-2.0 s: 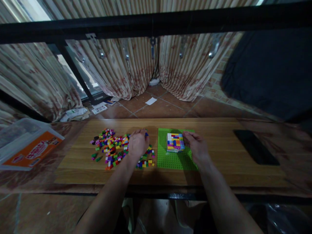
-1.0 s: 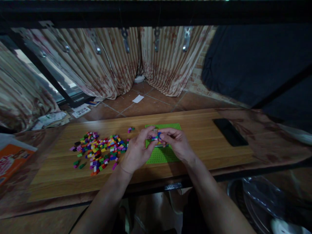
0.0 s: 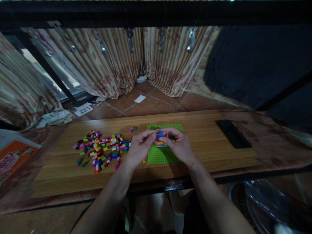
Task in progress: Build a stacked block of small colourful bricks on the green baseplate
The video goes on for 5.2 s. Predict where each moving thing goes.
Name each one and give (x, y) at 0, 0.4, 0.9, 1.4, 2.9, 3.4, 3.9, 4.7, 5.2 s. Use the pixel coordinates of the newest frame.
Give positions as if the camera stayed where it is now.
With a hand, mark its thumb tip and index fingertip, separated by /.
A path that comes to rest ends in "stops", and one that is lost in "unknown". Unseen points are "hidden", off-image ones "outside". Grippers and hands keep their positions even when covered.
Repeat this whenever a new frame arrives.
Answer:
blue brick: (160, 134) (159, 135) (163, 138) (161, 138) (156, 141) stops
left hand: (156, 135)/(160, 134) (160, 138)/(159, 135) (162, 137)/(163, 138) (158, 136)/(160, 139) (110, 139)/(113, 136) (115, 149)/(121, 143) (112, 147)/(118, 147) (119, 144)/(123, 142) (141, 138)/(143, 135)
right hand: (160, 139)/(160, 133) (160, 140)/(157, 131) (172, 129)/(169, 128) (171, 129)/(168, 129) (162, 136)/(167, 128) (160, 137)/(164, 128) (161, 136)/(165, 128) (166, 130)/(165, 127) (169, 128)/(167, 127)

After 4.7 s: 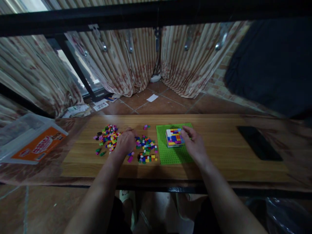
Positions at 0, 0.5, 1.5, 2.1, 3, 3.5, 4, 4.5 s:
blue brick: hidden (156, 132) (169, 137) (172, 137) stops
left hand: (133, 138)/(137, 137) (156, 135)/(158, 132) (168, 139)/(169, 135) (172, 141)/(172, 133) (158, 135)/(160, 129) (139, 142)/(144, 142) (135, 149)/(140, 149) (142, 142)/(143, 143)
right hand: (182, 130)/(181, 127) (185, 128)/(183, 127) (185, 131)/(181, 129) (184, 131)/(181, 130) (171, 136)/(178, 127) (175, 134)/(181, 127) (182, 131)/(182, 128) (184, 130)/(181, 127)

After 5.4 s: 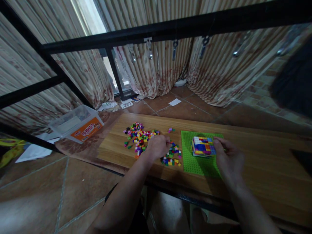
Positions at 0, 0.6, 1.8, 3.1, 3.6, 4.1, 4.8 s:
left hand: (169, 144)/(170, 145) (133, 141)/(134, 141) (142, 149)/(137, 150) (95, 161)/(96, 160) (107, 163)/(108, 166) (157, 148)/(157, 148) (155, 138)/(157, 135)
right hand: (216, 141)/(212, 139) (215, 142)/(212, 140) (212, 141)/(208, 140) (210, 143)/(207, 141) stops

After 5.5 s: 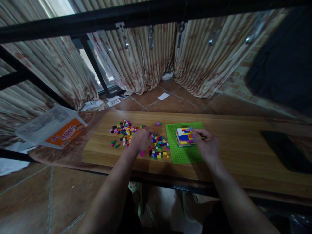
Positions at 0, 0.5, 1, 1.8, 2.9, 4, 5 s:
green brick: hidden (174, 136) (184, 134) (201, 130) (177, 134) (181, 138) hidden
pink brick: hidden (169, 137) (178, 136) hidden hidden hidden hidden
left hand: (149, 137)/(153, 134) (171, 138)/(171, 137) (186, 141)/(182, 138) (178, 137)/(179, 135) (176, 137)/(176, 133) (179, 142)/(178, 137) (178, 143)/(179, 138)
right hand: (195, 131)/(191, 131) (181, 138)/(177, 131) (184, 135)/(179, 133) (201, 128)/(196, 128) (198, 128)/(195, 129) (196, 131)/(192, 130) (184, 138)/(184, 134)

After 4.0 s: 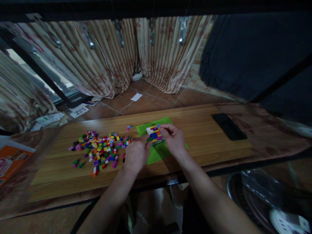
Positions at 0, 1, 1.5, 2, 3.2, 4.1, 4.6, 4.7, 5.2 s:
pink brick: hidden hidden hidden (137, 142) hidden hidden (146, 142) (146, 142) (156, 138)
left hand: (150, 142)/(148, 138) (149, 144)/(150, 138) (146, 141)/(146, 138) (140, 138)/(144, 135) (136, 131)/(148, 131) (146, 140)/(145, 145) (147, 143)/(144, 146) (147, 143)/(142, 147) (143, 139)/(140, 141)
right hand: (161, 128)/(158, 128) (153, 137)/(153, 133) (153, 138)/(152, 133) unknown

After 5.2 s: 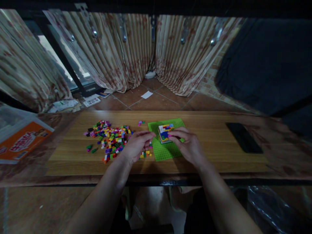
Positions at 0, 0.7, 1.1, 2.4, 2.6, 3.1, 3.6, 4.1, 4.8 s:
yellow brick: hidden hidden hidden hidden (156, 136) (163, 136) (168, 137) stops
left hand: (158, 135)/(153, 137) (160, 136)/(157, 139) (160, 137)/(160, 140) (159, 136)/(157, 140) (159, 135)/(157, 138) (164, 136)/(162, 140) (160, 136)/(161, 140) stops
right hand: (170, 137)/(167, 136) (167, 139)/(164, 138) (166, 140)/(162, 138) (169, 141)/(164, 142) (169, 140)/(165, 138) (166, 138)/(162, 136) (171, 139)/(166, 139) (169, 138)/(165, 140) (170, 136)/(167, 135)

